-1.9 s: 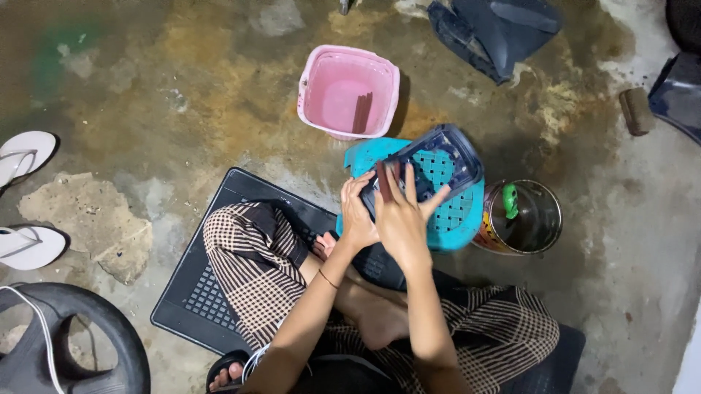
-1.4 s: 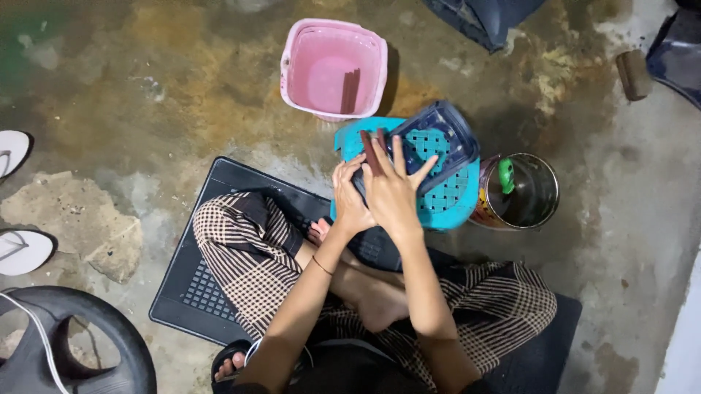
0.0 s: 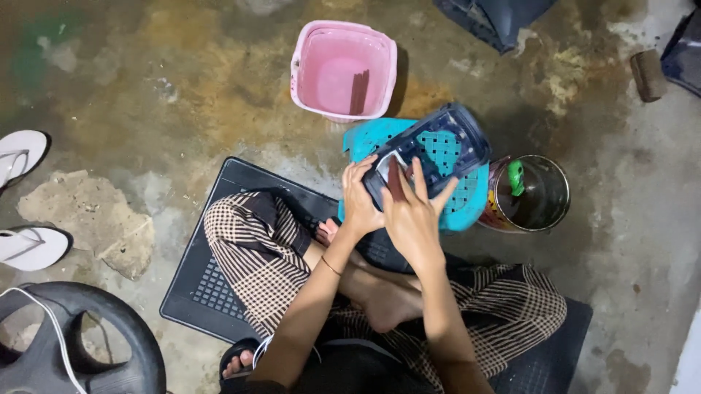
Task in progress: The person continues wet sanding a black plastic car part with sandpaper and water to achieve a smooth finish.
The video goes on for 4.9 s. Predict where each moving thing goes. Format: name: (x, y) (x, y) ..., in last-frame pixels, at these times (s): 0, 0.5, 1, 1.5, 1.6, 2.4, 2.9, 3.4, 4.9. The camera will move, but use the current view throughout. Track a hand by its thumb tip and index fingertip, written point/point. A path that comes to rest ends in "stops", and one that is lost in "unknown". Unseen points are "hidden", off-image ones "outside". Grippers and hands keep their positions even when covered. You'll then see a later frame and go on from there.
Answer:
folded reddish-brown sandpaper: (396, 178) (386, 161) (388, 174) (397, 185) (391, 171) (388, 163) (391, 173) (392, 183) (393, 167)
left hand: (389, 189)/(373, 168) (384, 179)/(372, 167) (383, 183)/(371, 168) (394, 194)/(375, 173) (395, 192)/(377, 173) (395, 194)/(377, 177) (389, 191)/(377, 178) (383, 190)/(378, 176) (404, 198)/(379, 177)
right hand: (381, 188)/(390, 174) (376, 172)/(381, 155) (376, 186)/(380, 174) (389, 199)/(394, 178) (383, 184)/(384, 163) (376, 173)/(380, 163) (378, 181)/(386, 171) (375, 193)/(387, 191) (382, 172)/(390, 159)

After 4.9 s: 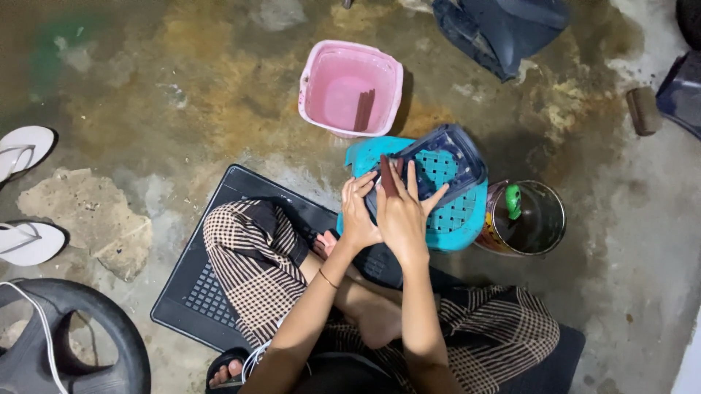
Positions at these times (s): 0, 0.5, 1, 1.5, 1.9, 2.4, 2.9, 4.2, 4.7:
folded reddish-brown sandpaper: (389, 176) (392, 191) (388, 183) (388, 178) (390, 173) (389, 184) (389, 185) (388, 179) (389, 165)
left hand: (398, 207)/(375, 185) (389, 204)/(376, 188) (380, 196)/(374, 184) (388, 198)/(376, 184) (394, 204)/(374, 184) (383, 194)/(375, 182) (390, 198)/(378, 181) (386, 196)/(379, 182) (405, 212)/(378, 181)
right hand: (377, 180)/(386, 169) (380, 202)/(387, 191) (373, 194)/(382, 184) (375, 186)/(386, 174) (378, 179)/(385, 166) (373, 191)/(384, 178) (381, 197)/(384, 184) (376, 189)/(380, 177) (378, 173)/(383, 161)

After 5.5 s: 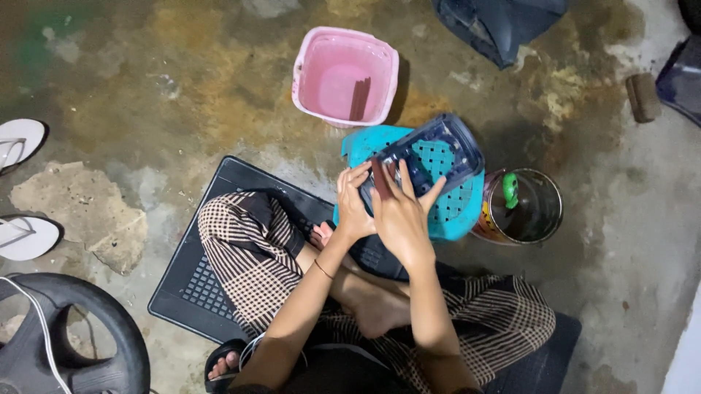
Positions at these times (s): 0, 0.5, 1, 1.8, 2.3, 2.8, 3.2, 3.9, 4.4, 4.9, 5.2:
folded reddish-brown sandpaper: (382, 178) (382, 179) (384, 184) (378, 159) (380, 169) (385, 190) (384, 176) (390, 193) (387, 162) (383, 161) (390, 195)
left hand: (384, 194)/(369, 175) (385, 194)/(369, 174) (381, 193)/(367, 173) (396, 206)/(368, 174) (380, 189)/(368, 173) (391, 195)/(367, 172) (384, 191)/(370, 174) (394, 201)/(371, 175) stops
right hand: (370, 189)/(376, 175) (369, 187)/(377, 176) (372, 195)/(381, 181) (367, 167)/(374, 152) (368, 179)/(376, 161) (373, 200)/(378, 186) (372, 186)/(377, 178) (379, 204)/(386, 185) (376, 170)/(382, 157) (373, 169)/(380, 151) (378, 208)/(385, 193)

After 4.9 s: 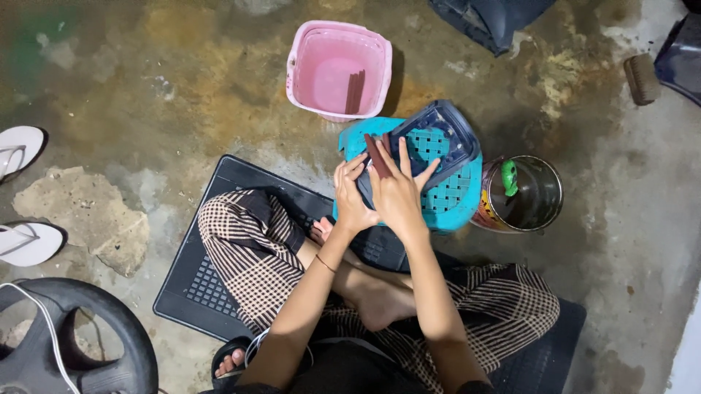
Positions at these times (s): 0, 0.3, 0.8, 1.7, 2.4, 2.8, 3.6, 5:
black plastic car trim panel: (418, 152) (419, 155) (419, 155) (420, 155) (422, 162) (436, 178) (428, 180) (424, 180)
folded reddish-brown sandpaper: (377, 156) (384, 190) (380, 171) (387, 178) (387, 170) (409, 165) (406, 159) (394, 168)
left hand: (394, 195)/(365, 167) (390, 195)/(366, 169) (385, 188)/(366, 169) (385, 191)/(369, 171) (397, 201)/(369, 173) (403, 212)/(388, 161) (382, 157)/(368, 148) (379, 159)/(366, 139)
right hand: (368, 164)/(374, 147) (373, 203)/(380, 188) (369, 183)/(375, 175) (375, 188)/(382, 170) (379, 180)/(381, 154) (402, 171)/(404, 148) (397, 167)/(400, 149) (384, 177)/(391, 156)

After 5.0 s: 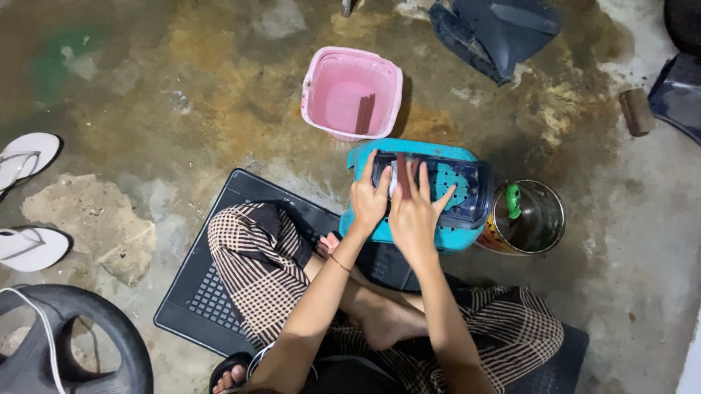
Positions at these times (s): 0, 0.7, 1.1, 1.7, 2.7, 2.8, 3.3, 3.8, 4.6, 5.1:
folded reddish-brown sandpaper: (404, 176) (409, 180) (406, 180) (405, 193) (402, 187) (402, 193) (411, 183) (408, 177) (415, 160) (410, 172)
left hand: (388, 169)/(376, 149) (393, 169)/(383, 150) (394, 167)/(382, 149) (393, 173)/(382, 152) (391, 173)/(381, 153) (392, 172)/(383, 152) (394, 170)/(384, 150) (393, 168)/(383, 149) (394, 170)/(384, 150) (396, 162)/(332, 136)
right hand: (395, 184)/(401, 165) (396, 188)/(405, 174) (392, 189)/(404, 174) (389, 205)/(401, 187) (389, 199)/(402, 179) (388, 205)/(399, 187) (398, 193)/(406, 176) (393, 185)/(407, 166) (402, 166)/(414, 148) (397, 182)/(402, 163)

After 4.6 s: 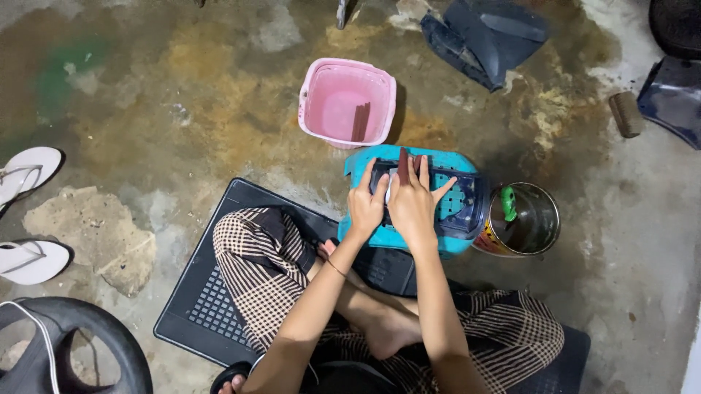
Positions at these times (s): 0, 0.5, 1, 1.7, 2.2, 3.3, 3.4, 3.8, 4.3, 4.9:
black plastic car trim panel: (429, 197) (427, 194) (420, 177) (419, 177) (419, 179) (419, 189) stops
folded reddish-brown sandpaper: (405, 166) (400, 178) (398, 165) (398, 165) (397, 167) (392, 175) (393, 175) (391, 176) (394, 171) (395, 163)
left hand: (385, 176)/(375, 157) (385, 168)/(323, 144) (403, 162)/(369, 136) (415, 174)/(408, 153) (450, 183)/(421, 165) (378, 159)/(368, 152) (382, 159)/(372, 151) (382, 158)/(372, 150) (375, 168)/(369, 151) (376, 162)/(371, 146)
right hand: (392, 172)/(404, 155) (389, 188)/(393, 169) (390, 176)/(394, 154) (383, 180)/(388, 159) (392, 181)/(395, 158) (383, 181)/(389, 165) (383, 184)/(391, 169) (379, 183)/(390, 168) (382, 181)/(395, 167) (383, 173)/(396, 160)

